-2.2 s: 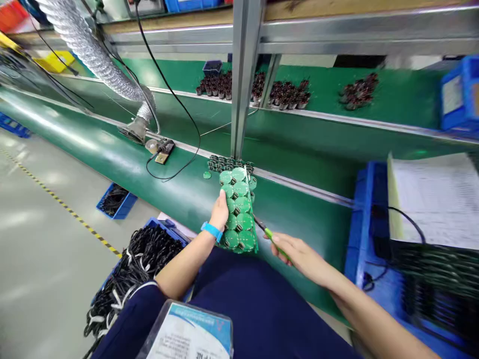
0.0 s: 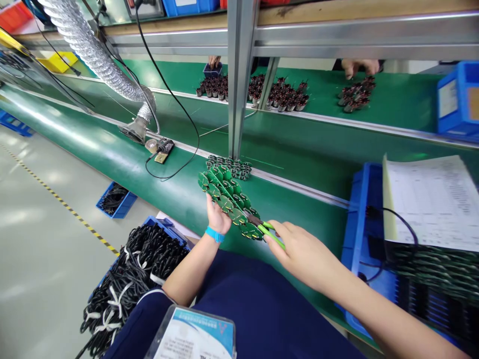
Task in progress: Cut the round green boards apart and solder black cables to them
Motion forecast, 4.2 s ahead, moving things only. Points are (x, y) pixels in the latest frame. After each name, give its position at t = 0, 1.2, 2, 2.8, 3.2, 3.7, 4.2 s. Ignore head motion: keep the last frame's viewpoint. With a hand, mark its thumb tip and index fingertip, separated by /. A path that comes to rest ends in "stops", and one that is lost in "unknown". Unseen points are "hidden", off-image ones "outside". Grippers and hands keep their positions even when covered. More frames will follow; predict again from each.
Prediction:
stack of green round-board panels: (231, 202) (238, 218) (237, 221) (224, 179) (224, 179) (220, 177) (219, 168)
green-handled cutters: (263, 228) (258, 236) (282, 237) (285, 241) (252, 187) (251, 187) (249, 179)
thin green edge strip: hidden (241, 218) (260, 209) (290, 142) stops
left hand: (209, 193)/(229, 189) (227, 199)/(243, 204) (227, 200)/(245, 209) (231, 192)/(231, 181) (233, 192)/(234, 181) (202, 179)/(207, 174) (207, 176)/(200, 167)
right hand: (266, 237)/(267, 231) (257, 240)/(268, 257) (282, 227)/(273, 238) (279, 233)/(281, 240) (243, 192)/(251, 181) (242, 188)/(249, 182) (239, 181)/(248, 175)

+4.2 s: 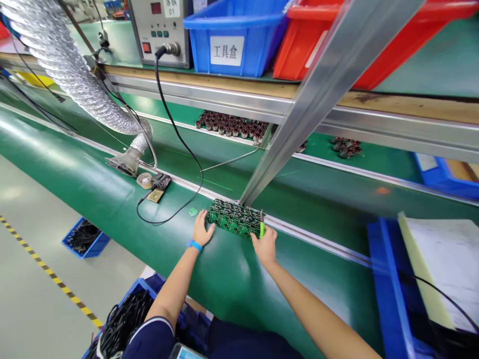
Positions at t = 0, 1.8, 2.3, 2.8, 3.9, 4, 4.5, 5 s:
green-handled cutters: (262, 228) (305, 298) stops
white paper sheets: (445, 271) (199, 275) (176, 255) stops
black cable assembly with open housing: (415, 314) (415, 314) (415, 314) (432, 338) hidden hidden outside outside
left hand: (213, 222)/(205, 210) (184, 278)/(181, 271) (163, 240)/(148, 239) (190, 254)/(178, 247) (366, 318)/(344, 292) (378, 308)/(379, 308) (289, 280)/(311, 288) (266, 298)/(280, 295)
right hand: (252, 232)/(261, 225) outside/(388, 339) outside (440, 339)/(441, 339) unknown

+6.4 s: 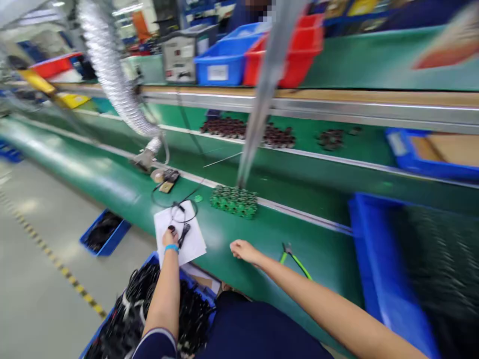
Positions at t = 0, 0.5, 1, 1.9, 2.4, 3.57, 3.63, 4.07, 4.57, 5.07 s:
green-handled cutters: (291, 257) (291, 257) (291, 257) (291, 257) (291, 257) (291, 257) (291, 257) (291, 257) (281, 263) (323, 257)
large blue tray with rack of boards: (423, 279) (423, 279) outside (451, 318) (421, 305) stops
stack of green round-board panels: hidden hidden hidden (452, 311) (478, 324) (466, 299) (443, 282) (288, 230) (257, 227) (270, 224)
left hand: (170, 223)/(171, 223) (187, 227)/(180, 221) (255, 215)/(252, 210) (426, 304)/(429, 291) (416, 313)/(426, 293) (382, 303)/(368, 294) (401, 307)/(382, 294) (279, 229)/(277, 226) (237, 217)/(235, 214) (266, 219)/(244, 207)
right hand: (229, 241)/(228, 242) (442, 321)/(434, 319) (368, 293)/(369, 289) (329, 290)/(331, 283) (448, 332)/(455, 300) outside (450, 305)/(455, 297) (309, 260)/(305, 246) (275, 267)/(287, 256) (322, 259)/(308, 254)

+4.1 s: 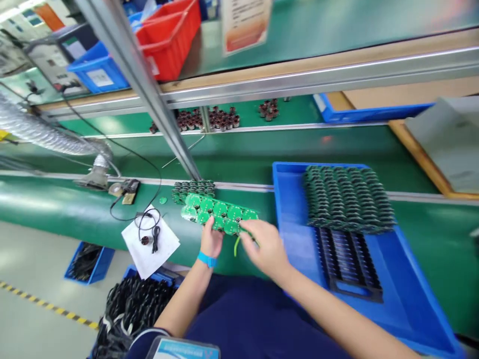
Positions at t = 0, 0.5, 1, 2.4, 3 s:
green-handled cutters: (238, 242) (242, 238) (259, 225) (230, 234) (227, 236)
stack of green round-board panels: (220, 214) (186, 222) (185, 220) (198, 230) (191, 228)
left hand: (213, 216)/(216, 212) (170, 218)/(174, 214) (185, 215)/(174, 207) (179, 217)/(190, 212) (177, 224)/(187, 213)
right hand: (244, 233)/(243, 221) (236, 244)/(246, 230) (257, 227)/(251, 225) (231, 247)/(227, 228) (229, 250)/(227, 229)

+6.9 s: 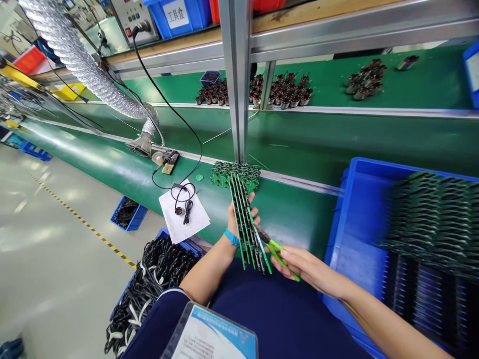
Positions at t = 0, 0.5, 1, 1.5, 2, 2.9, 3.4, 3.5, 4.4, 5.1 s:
green-handled cutters: (274, 248) (285, 209) (281, 212) (296, 203) (288, 231) (293, 213) (282, 245) (283, 244) (286, 246) (303, 202)
stack of green round-board panels: (248, 223) (249, 215) (252, 219) (253, 223) (252, 216) (251, 224) (242, 213) (241, 211) (240, 210) (244, 220)
thin green edge strip: (258, 237) (291, 135) (291, 135) (291, 135) (291, 135) hidden hidden hidden hidden hidden
thin green edge strip: hidden hidden hidden hidden (265, 214) (277, 174) (306, 149) stops
left hand: (235, 201)/(254, 194) (242, 201)/(246, 199) (248, 205)/(250, 203) (246, 205)/(250, 203) (248, 201)/(248, 197) (243, 199)/(259, 205) (224, 194)/(242, 194) (224, 194)/(241, 192) (220, 194)/(235, 190) (227, 200)/(245, 203)
right hand: (279, 253)/(267, 259) (285, 209)/(278, 210) (281, 222)/(274, 225) (294, 197)/(286, 200) (288, 237)/(280, 228) (294, 208)/(277, 213) (284, 255)/(277, 244) (285, 253)/(279, 242) (288, 256)/(288, 245) (302, 203)/(291, 208)

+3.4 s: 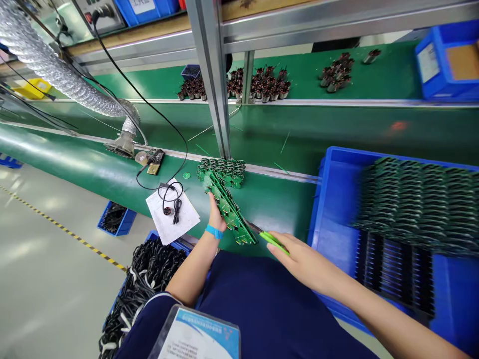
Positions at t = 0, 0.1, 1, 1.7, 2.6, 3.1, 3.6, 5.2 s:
green-handled cutters: (266, 236) (267, 235) (270, 237) (284, 193) (256, 231) (263, 236) (261, 224) (272, 205)
stack of green round-board panels: (228, 208) (227, 207) (227, 205) (231, 215) (224, 208) (229, 211) (233, 213) (236, 221)
thin green edge strip: hidden hidden hidden hidden (230, 207) (257, 174) (288, 137) (288, 137)
right hand: (268, 246)/(262, 235) (270, 244)/(264, 233) (273, 246)/(273, 236) (282, 194)/(274, 200) (257, 238)/(255, 235) (263, 233)/(255, 240) (260, 232)/(256, 230) (269, 196)/(264, 204)

